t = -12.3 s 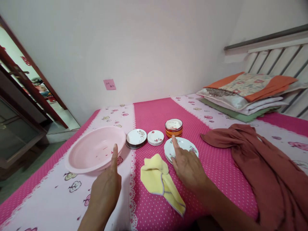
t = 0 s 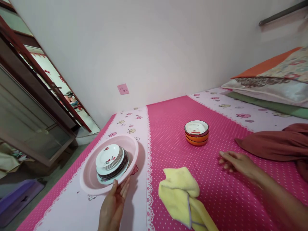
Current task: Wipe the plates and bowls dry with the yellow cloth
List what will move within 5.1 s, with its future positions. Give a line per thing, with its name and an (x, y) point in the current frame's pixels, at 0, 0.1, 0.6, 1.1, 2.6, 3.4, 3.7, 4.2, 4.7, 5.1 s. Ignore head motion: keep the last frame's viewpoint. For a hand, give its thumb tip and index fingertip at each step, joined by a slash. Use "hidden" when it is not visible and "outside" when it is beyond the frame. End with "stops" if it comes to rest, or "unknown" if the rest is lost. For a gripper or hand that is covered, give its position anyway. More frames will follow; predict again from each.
white square dish with red print: (196, 128) (196, 128) (196, 128) (195, 128) (148, 167) (151, 165) (150, 166) (153, 165) (149, 162) (149, 163)
red bowl with white inside: (197, 134) (197, 134) (197, 134) (197, 134) (154, 176) (155, 174) stops
orange bowl with white inside: (197, 139) (197, 139) (197, 139) (198, 139) (157, 180) (157, 179) (156, 178) (159, 178) stops
orange bowl with white inside: (197, 143) (197, 143) (197, 143) (199, 143) (159, 182) (158, 182) (158, 182) (160, 181) stops
left hand: (119, 181)/(120, 178) (117, 183)/(117, 181) (147, 170)/(150, 172) (191, 129)/(192, 131) unknown
right hand: (218, 152)/(220, 159) (215, 150)/(217, 155) (200, 121)/(201, 126) (199, 128)/(197, 130) (145, 158)/(141, 156) (144, 155)/(140, 155) (142, 155)/(140, 155) (149, 155)/(143, 152) (147, 150)/(146, 152) (150, 152)/(147, 151)

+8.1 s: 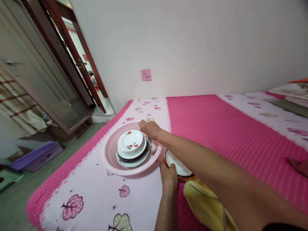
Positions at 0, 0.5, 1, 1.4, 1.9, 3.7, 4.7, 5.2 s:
pink square dish with cartoon print: (150, 129) (150, 133) (151, 139) stops
red bowl with white inside: (179, 164) (183, 163) (195, 165) (191, 131) (134, 122) (121, 135) stops
orange bowl with white inside: (184, 178) (184, 179) (173, 159) (189, 164) (179, 165) (177, 128) (142, 126) (145, 130)
orange bowl with white inside: (183, 180) (183, 182) (183, 180) (183, 178) (172, 163) hidden (181, 169) (180, 167)
left hand: (173, 165)/(167, 156) (174, 166)/(167, 157) (184, 159)/(174, 156) (181, 164)/(173, 156) (182, 164)/(173, 155) unknown
right hand: (142, 128)/(142, 127) (151, 135)/(151, 129) (194, 152)/(197, 160) (194, 122)/(190, 126) (130, 125)/(134, 116) (176, 123)/(174, 124) (141, 132)/(141, 119) (146, 137)/(143, 125)

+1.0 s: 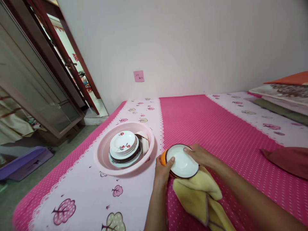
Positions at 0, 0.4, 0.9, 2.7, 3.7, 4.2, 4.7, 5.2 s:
red bowl with white inside: (182, 161) (177, 130) (126, 124) (113, 137) stops
orange bowl with white inside: (164, 158) (179, 162) (170, 163) (167, 128) (134, 127) (137, 131) stops
orange bowl with white inside: (173, 176) (173, 175) (163, 162) hidden (172, 166) (170, 164) (168, 161) (107, 123)
right hand: (182, 150)/(185, 157) (181, 122)/(178, 125) (122, 126)/(126, 118) (165, 123)/(164, 125) (133, 133)/(133, 121) (138, 138)/(135, 126) (165, 128)/(165, 121) (203, 172)/(202, 167)

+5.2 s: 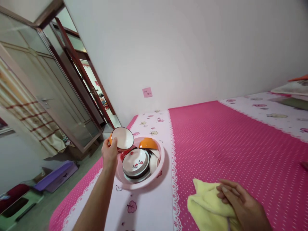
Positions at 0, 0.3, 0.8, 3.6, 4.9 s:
orange bowl with white inside: (122, 139) (135, 131) (142, 136) (144, 139) (144, 139)
left hand: (117, 138)/(115, 136) (136, 134)/(133, 126) (141, 140)/(141, 130) (171, 179)/(174, 191) (138, 152)/(137, 147)
right hand: (221, 189)/(221, 184) (223, 188)/(222, 185) (222, 186)/(220, 184) (211, 185)/(210, 187) (203, 204)/(204, 189)

